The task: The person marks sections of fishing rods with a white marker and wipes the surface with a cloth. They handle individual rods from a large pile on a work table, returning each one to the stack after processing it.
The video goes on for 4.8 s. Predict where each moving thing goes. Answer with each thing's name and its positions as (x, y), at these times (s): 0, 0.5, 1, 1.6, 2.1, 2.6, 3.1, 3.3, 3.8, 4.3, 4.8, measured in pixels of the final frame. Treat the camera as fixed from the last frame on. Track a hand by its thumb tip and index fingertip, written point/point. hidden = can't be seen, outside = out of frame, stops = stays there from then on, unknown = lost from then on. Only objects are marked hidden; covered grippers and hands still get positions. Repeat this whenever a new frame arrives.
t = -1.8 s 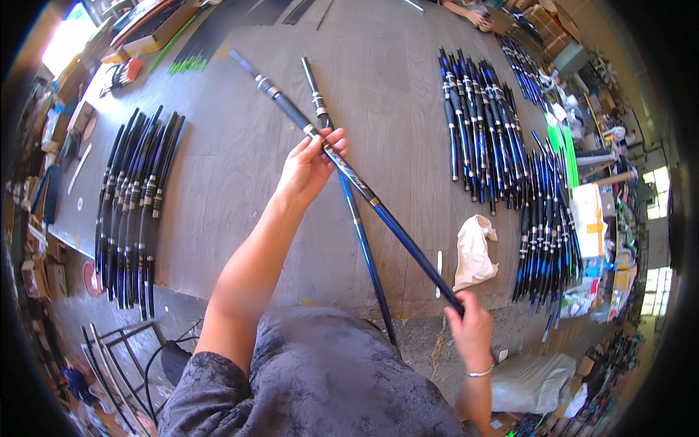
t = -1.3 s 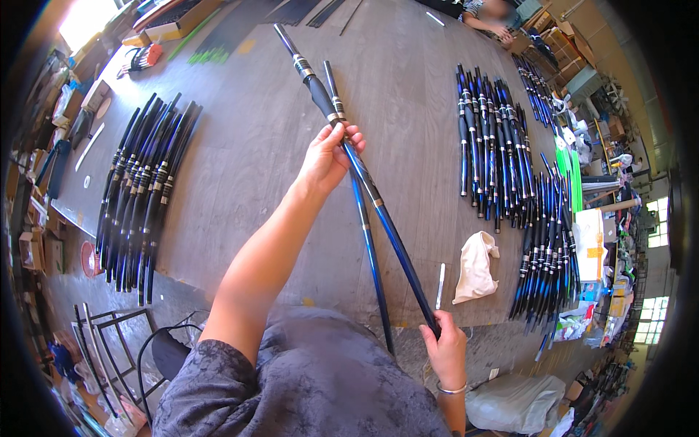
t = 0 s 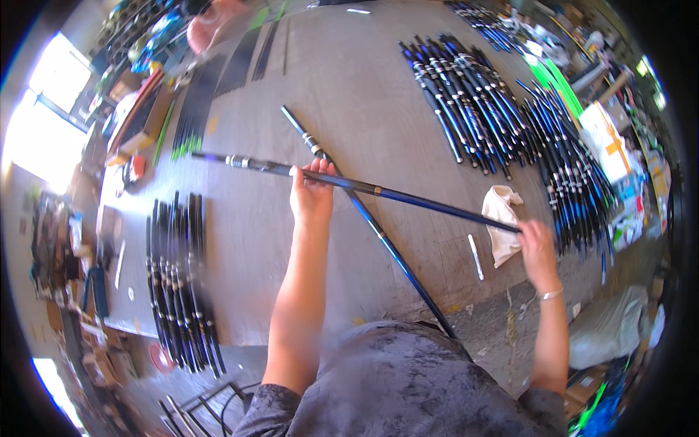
blue and black fishing rod section: (347, 184) (355, 172) (354, 182) (325, 235) (365, 218) (443, 227) (458, 230) (455, 230) (497, 148) (501, 149) (495, 154)
left hand: (294, 167)/(307, 166) (294, 166)/(304, 165) (287, 165)/(297, 172) (289, 206)/(305, 223) (405, 254)/(427, 243) (269, 199)/(299, 205) (287, 204)/(312, 210) (310, 213)/(321, 222) (404, 238)/(423, 242) (423, 272)/(435, 262) (423, 279)/(441, 260)
right hand: (521, 238)/(522, 227) (543, 190)/(541, 180) (536, 220)/(543, 212) (474, 347)/(483, 360) (449, 279)/(454, 280) (543, 255)/(559, 241) (568, 253)/(586, 235) (576, 240)/(592, 220) (493, 164)/(492, 143) (514, 133)/(509, 124) (509, 139)/(502, 132)

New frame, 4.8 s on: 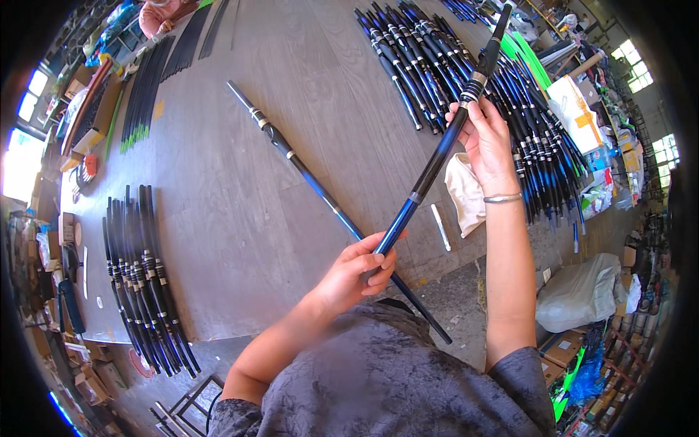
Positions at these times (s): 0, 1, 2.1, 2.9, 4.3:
blue and black fishing rod section: (459, 118) (441, 120) (291, 247) (169, 273) (165, 268)
blue and black fishing rod section: (325, 198) (325, 198) (325, 198) (325, 198) (314, 174)
left hand: (384, 257)/(403, 234) (375, 266)/(402, 236) (291, 251)/(293, 233) (188, 298)/(175, 298) (239, 167)/(239, 171)
right hand: (473, 103)/(466, 95) (454, 101)/(448, 97) (358, 247)/(338, 228) (407, 261)/(405, 243) (432, 290)/(441, 290)

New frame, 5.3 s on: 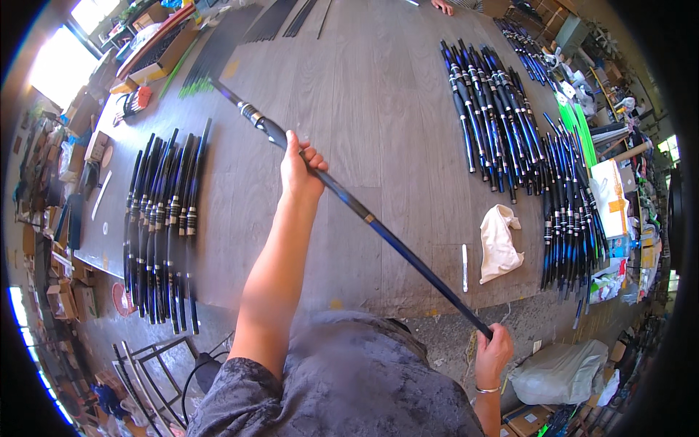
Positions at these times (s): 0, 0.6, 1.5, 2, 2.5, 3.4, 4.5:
blue and black fishing rod section: (349, 201) (317, 215) (529, 232) (521, 191) (527, 184) (491, 203) (502, 157)
cream wiping cloth: (499, 244) (499, 244) (499, 244) (499, 244) (499, 244) (499, 244) (484, 242)
left hand: (289, 130)/(304, 144) (315, 170)/(321, 176) (365, 233)/(376, 231) (409, 259)/(422, 256) (406, 266)/(421, 266) (404, 305)/(427, 275) (475, 282)/(466, 246)
right hand: (478, 335)/(491, 333) (438, 364)/(438, 358) unknown

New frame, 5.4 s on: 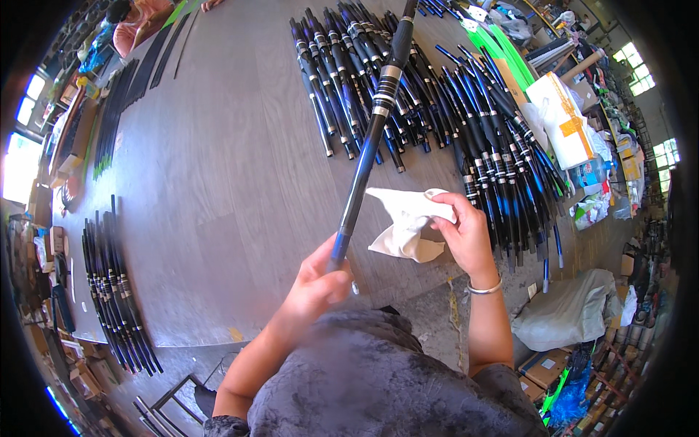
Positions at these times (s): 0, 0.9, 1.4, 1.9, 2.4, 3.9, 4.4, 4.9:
blue and black fishing rod section: (380, 115) (387, 121) (379, 124) (384, 123) (393, 125) (407, 118) (397, 145) (529, 133)
cream wiping cloth: (408, 223) (418, 239) (380, 249) (383, 247) (397, 263) (388, 252) stops
left hand: (347, 276)/(348, 230) (351, 278)/(356, 232) (352, 281)/(357, 237) (352, 283)/(357, 246) (356, 286)/(361, 241) (357, 285)/(362, 242) (356, 259)/(344, 225) (285, 257)/(287, 245)
right hand: (436, 215)/(435, 201) (478, 196)/(441, 210) (371, 270)/(357, 256) (366, 277)/(348, 260) (397, 259)/(400, 250) (392, 207)/(392, 179) (382, 196)/(375, 181) (541, 191)/(542, 177)

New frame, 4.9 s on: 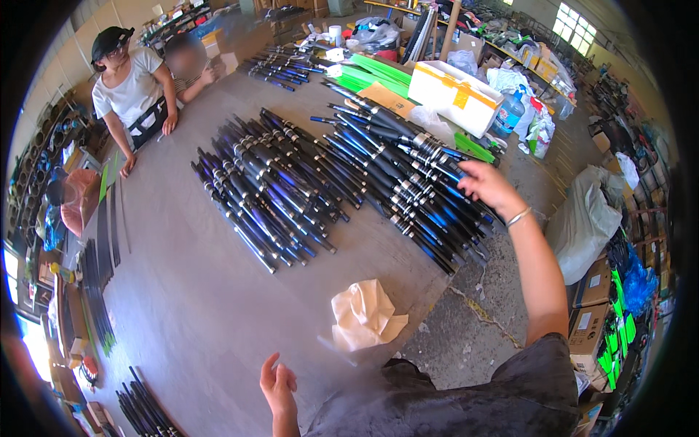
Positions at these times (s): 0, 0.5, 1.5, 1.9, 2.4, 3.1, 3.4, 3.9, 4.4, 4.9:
blue and black fishing rod section: (421, 142) (436, 120) hidden hidden hidden hidden hidden hidden hidden hidden
long blue and black fishing rod: hidden hidden hidden hidden hidden hidden (373, 131) (384, 117) (417, 102) (442, 101)
left hand: (282, 366)/(280, 356) (290, 361)/(288, 354) (291, 314)/(288, 309) (271, 248)/(259, 261) (272, 246)/(273, 258) (274, 236)/(273, 243) (267, 241)/(265, 242) stops
right hand: (461, 183)/(456, 169) (481, 158)/(476, 146) (444, 173)/(441, 167) (380, 303)/(378, 296) (367, 309)/(364, 301) (362, 307)/(361, 303) (436, 172)/(441, 159) (458, 158)/(461, 149) (495, 162)/(497, 156) (513, 189)/(514, 183)

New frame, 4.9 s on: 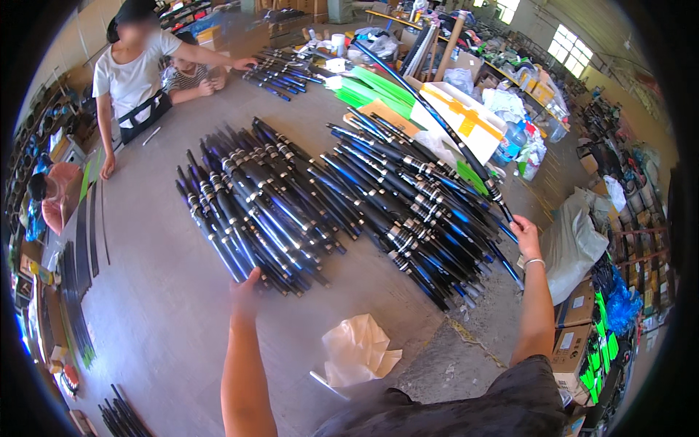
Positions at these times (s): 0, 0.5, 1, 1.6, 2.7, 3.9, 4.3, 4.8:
cream wiping cloth: (358, 351) (358, 351) (358, 351) (358, 351) (355, 353) (355, 359) (352, 359) (343, 363)
long blue and black fishing rod: (448, 129) (443, 132) (432, 145) hidden hidden hidden hidden hidden
bunch of three fishing rod sections: (214, 226) (214, 226) (212, 227) (214, 229) (157, 211) (150, 216) stops
blue and black fishing rod section: hidden hidden hidden hidden (217, 248) (217, 248) (218, 250) (204, 256)
left hand: (256, 268)/(250, 268) (255, 268)/(250, 268) (259, 267)/(255, 267) (263, 267)/(256, 266) (190, 237)/(189, 243) (234, 271)/(207, 263) (259, 279)/(235, 274) (243, 282)/(251, 291)
right hand: (510, 223)/(512, 217) (497, 202)/(497, 197) (483, 197)/(484, 196) (475, 191)/(476, 178) (357, 339)/(353, 332) (356, 340)/(353, 333) (354, 337)/(352, 330) (340, 336)/(341, 324)

